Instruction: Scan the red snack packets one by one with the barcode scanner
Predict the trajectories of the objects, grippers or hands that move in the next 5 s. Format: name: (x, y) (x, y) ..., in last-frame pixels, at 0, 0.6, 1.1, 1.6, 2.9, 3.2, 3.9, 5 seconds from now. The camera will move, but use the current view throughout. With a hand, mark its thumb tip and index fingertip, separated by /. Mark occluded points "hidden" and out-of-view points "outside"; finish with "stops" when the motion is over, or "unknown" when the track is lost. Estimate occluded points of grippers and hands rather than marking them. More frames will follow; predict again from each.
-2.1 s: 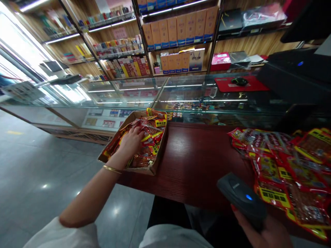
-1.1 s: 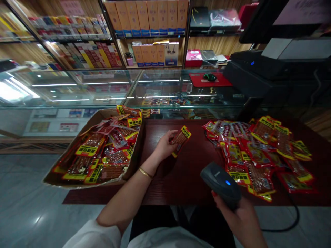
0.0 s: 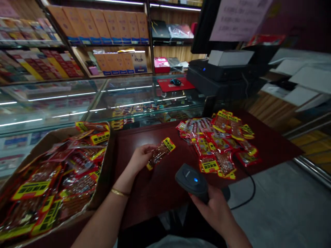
black barcode scanner: (192, 182) (224, 190) (231, 190) (240, 197) (199, 182) (207, 181) (193, 180) (196, 178)
red snack packet with yellow ends: (161, 153) (261, 137) (265, 156) (271, 145) (224, 163) stops
clear pink-edged dark snack packet: hidden hidden hidden hidden (70, 154) (69, 154) (150, 155) (160, 161)
left hand: (157, 154)/(158, 150) (237, 139)/(244, 139) (241, 155)/(242, 156) (265, 161)/(250, 152) (83, 173)/(87, 163) (80, 162)/(80, 164) (149, 142)/(156, 143) (161, 151)/(168, 160)
right hand: (194, 193)/(189, 183) (224, 201)/(218, 193) (230, 199)/(224, 191) (238, 205)/(233, 201) (195, 198)/(194, 195) (201, 196)/(201, 192) (190, 193)/(189, 190) (193, 190)/(191, 184)

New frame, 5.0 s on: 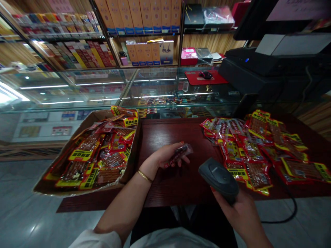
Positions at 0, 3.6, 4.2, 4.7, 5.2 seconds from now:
black barcode scanner: (219, 179) (236, 189) (221, 182) (217, 173) (221, 174)
clear pink-edged dark snack packet: (180, 153) (259, 168) stops
slim clear red snack packet: hidden (127, 125) (176, 142) (180, 144) (181, 145)
left hand: (183, 144)/(188, 154) (112, 124)/(117, 122) (172, 149)/(175, 136) (173, 148)/(180, 144) (176, 148)/(179, 144)
right hand: (214, 190)/(211, 183) (224, 199)/(224, 194) (214, 192)/(213, 189) (211, 184)/(212, 179) (214, 183)/(214, 181)

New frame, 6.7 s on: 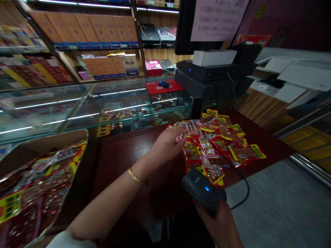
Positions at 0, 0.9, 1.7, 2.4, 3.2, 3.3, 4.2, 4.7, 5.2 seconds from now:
black barcode scanner: (201, 189) (191, 194) (182, 191) (182, 190) (205, 187) (207, 187) (175, 182) (177, 181) (171, 182)
red snack packet with yellow label: hidden (55, 168) (137, 175) (143, 162) (221, 115) (219, 114) hidden hidden hidden
small clear red snack packet: hidden hidden hidden hidden hidden hidden (37, 179) (59, 156) (128, 178)
left hand: (188, 138)/(193, 134) (45, 188)/(47, 178) (138, 177)/(148, 170) (143, 161)/(145, 152) (224, 120)/(225, 117) (223, 119)/(223, 118) (37, 183)/(47, 169) (61, 168)/(70, 161) (118, 183)/(124, 173)
right hand: (197, 201)/(194, 198) (183, 208)/(186, 205) (178, 204)/(178, 199) (179, 202)/(176, 196) (203, 198)/(200, 196) (203, 198)/(201, 195) (170, 200)/(173, 195) (171, 196)/(174, 193) (167, 197)/(169, 194)

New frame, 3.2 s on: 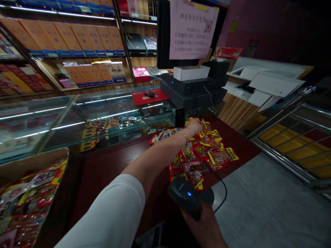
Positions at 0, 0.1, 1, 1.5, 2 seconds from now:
black barcode scanner: (185, 195) (185, 195) (158, 194) (159, 193) (154, 195)
small clear red snack packet: hidden hidden (5, 214) (32, 185) (112, 196)
left hand: (201, 129)/(202, 126) (200, 128)/(201, 127) (4, 220)/(17, 201) (34, 199)/(45, 189) (101, 203)/(107, 191)
right hand: (181, 206)/(180, 204) (182, 206)/(181, 203) (152, 212)/(156, 207) (153, 209)/(157, 204) (148, 211)/(152, 207)

